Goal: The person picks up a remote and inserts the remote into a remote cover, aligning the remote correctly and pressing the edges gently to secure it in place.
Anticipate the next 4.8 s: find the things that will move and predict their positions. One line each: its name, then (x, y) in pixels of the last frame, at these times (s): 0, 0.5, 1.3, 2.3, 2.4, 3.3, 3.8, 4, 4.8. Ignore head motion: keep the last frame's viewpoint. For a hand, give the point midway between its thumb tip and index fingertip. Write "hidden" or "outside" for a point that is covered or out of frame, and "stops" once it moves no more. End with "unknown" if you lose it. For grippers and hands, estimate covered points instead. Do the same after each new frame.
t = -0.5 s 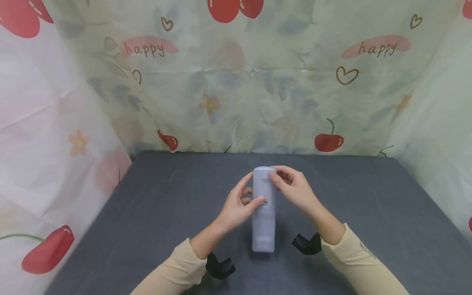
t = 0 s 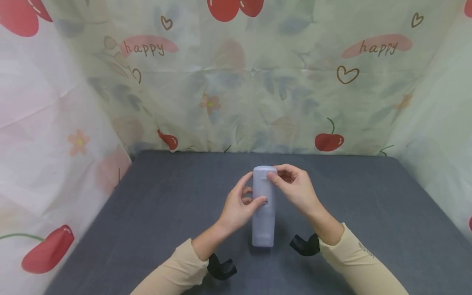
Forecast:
white remote in translucent cover: (264, 206) (263, 209) (263, 211) (258, 197) (259, 195) (260, 186) (261, 191) (261, 194) (262, 203)
left hand: (260, 183) (256, 176) (257, 177) (257, 189) (254, 188) (253, 187) (254, 197) (254, 199) (255, 208)
right hand: (268, 172) (266, 177) (266, 177) (263, 200) (262, 204) (266, 189) (267, 194) (267, 197) (268, 204)

